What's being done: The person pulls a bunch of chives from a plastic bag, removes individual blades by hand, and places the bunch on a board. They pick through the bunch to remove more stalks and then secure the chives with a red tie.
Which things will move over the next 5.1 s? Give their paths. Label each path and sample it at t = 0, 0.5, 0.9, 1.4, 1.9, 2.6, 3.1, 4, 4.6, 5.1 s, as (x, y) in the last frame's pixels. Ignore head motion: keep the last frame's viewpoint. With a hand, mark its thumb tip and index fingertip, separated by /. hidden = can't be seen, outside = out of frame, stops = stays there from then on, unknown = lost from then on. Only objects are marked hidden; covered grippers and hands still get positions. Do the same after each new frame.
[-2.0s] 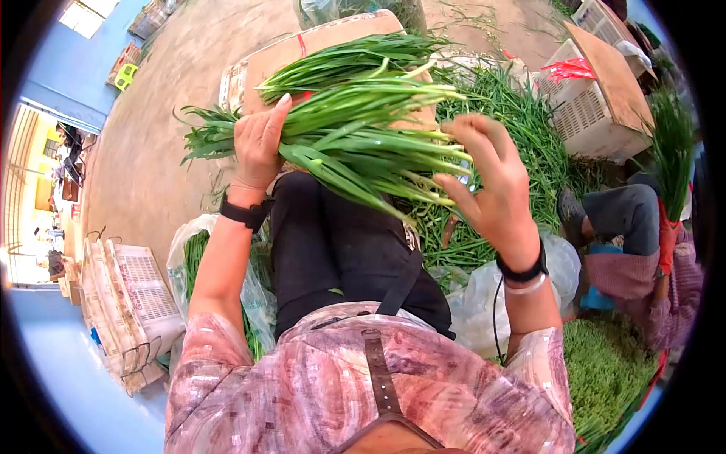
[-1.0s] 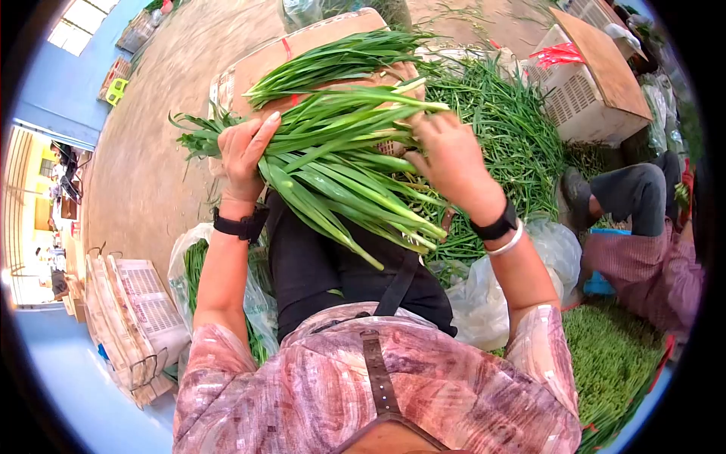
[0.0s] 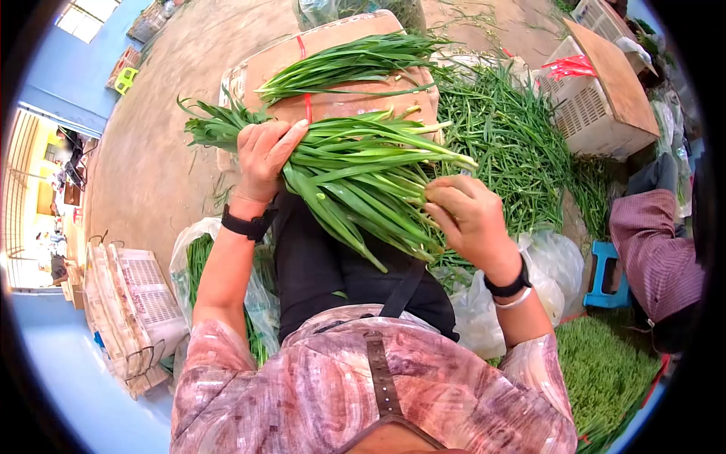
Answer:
bunch of green chives: (338, 165) (333, 188) (348, 191) (351, 199) (357, 201) (350, 183) (419, 139) (479, 93) (326, 90) (311, 85)
left hand: (296, 144)/(305, 121) (298, 148)/(302, 125) (315, 150)/(326, 133) (320, 162)/(337, 148) (327, 163)/(344, 157) (311, 145)/(327, 128) (417, 70)/(426, 60) (368, 93)/(430, 101) (325, 145)/(345, 129) (313, 113)/(334, 107)
right hand: (432, 207)/(433, 199) (407, 268)/(407, 223) (420, 132)/(419, 127) (427, 160)/(421, 160) (415, 225)/(423, 188) (488, 185)/(488, 160) (387, 141)/(392, 55) (490, 40)/(450, 13) (316, 46)/(307, 57) (379, 57)/(388, 66)

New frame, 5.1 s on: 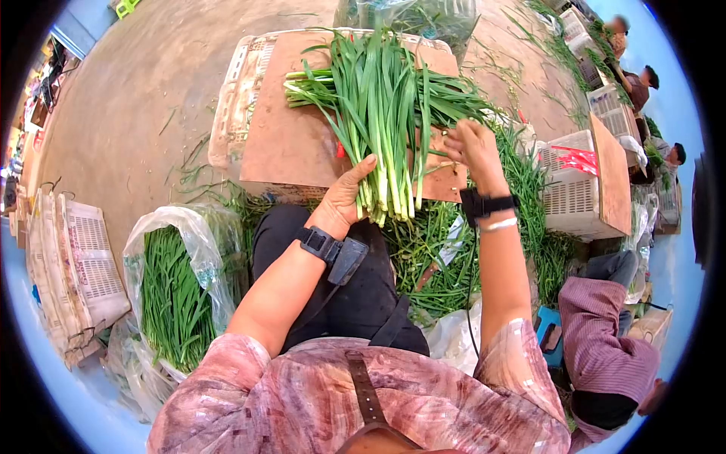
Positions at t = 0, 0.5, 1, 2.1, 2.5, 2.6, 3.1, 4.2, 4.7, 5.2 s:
left hand: (371, 158)/(390, 155) (367, 157)/(393, 155) (374, 167)/(390, 162) (371, 177)/(398, 165) (374, 172)/(400, 163) (376, 173)/(400, 165) (380, 172)/(401, 167) (367, 169)/(399, 160) (373, 173)/(402, 164) (385, 179)/(406, 176)
right hand: (457, 119)/(451, 125) (410, 182)/(434, 162) (404, 167)/(416, 146) (422, 131)/(423, 121) (423, 161)/(416, 151) (423, 163)/(414, 154) (405, 149)/(405, 140) (408, 159)/(416, 164) (434, 162)/(432, 160) (407, 167)/(407, 163)

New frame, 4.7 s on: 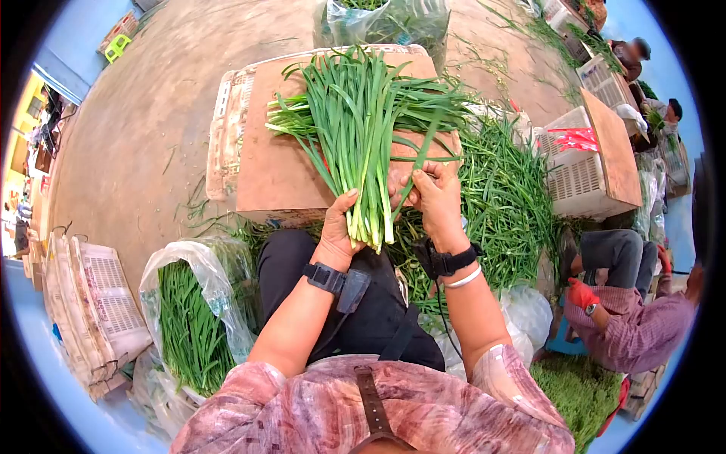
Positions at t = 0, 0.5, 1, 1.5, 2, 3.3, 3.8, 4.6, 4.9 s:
bunch of green chives: (357, 142) (357, 141) (360, 142) (359, 148) (359, 147) (373, 149) (367, 154) (376, 156) (363, 151)
left hand: (353, 190)/(383, 177) (366, 194)/(389, 188) (379, 200)/(385, 188) (370, 197)/(385, 186) (371, 193)/(395, 189) (386, 204)/(387, 191) (376, 199)/(380, 189) (394, 211)/(386, 184) (351, 187)/(376, 188)
right hand: (413, 169)/(412, 168) (389, 179)/(389, 175) (394, 170)/(385, 183) (421, 179)/(413, 179) (414, 200)/(412, 198) (384, 177)/(375, 173) (380, 179)/(377, 172) (385, 177)/(385, 160) (384, 181)/(377, 184)

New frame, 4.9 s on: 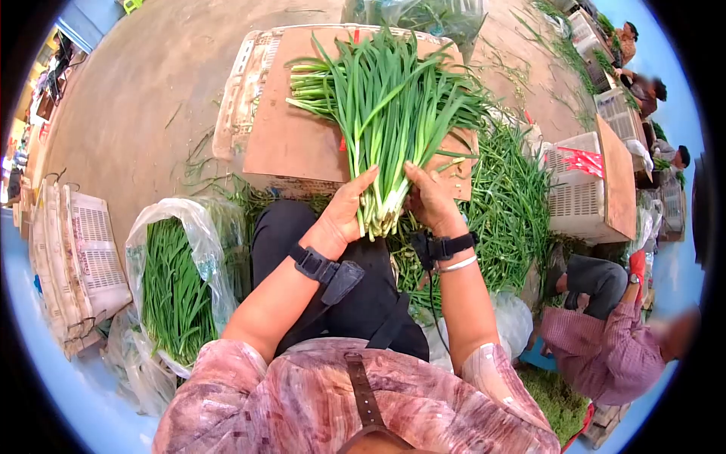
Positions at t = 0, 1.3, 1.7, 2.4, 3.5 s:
left hand: (372, 165)/(396, 170) (402, 197)/(408, 180) (408, 204)/(408, 188) stops
right hand: (406, 164)/(396, 166) (404, 170)/(405, 160) (442, 121)/(438, 117) (433, 150)/(434, 146) (414, 113)/(418, 116)

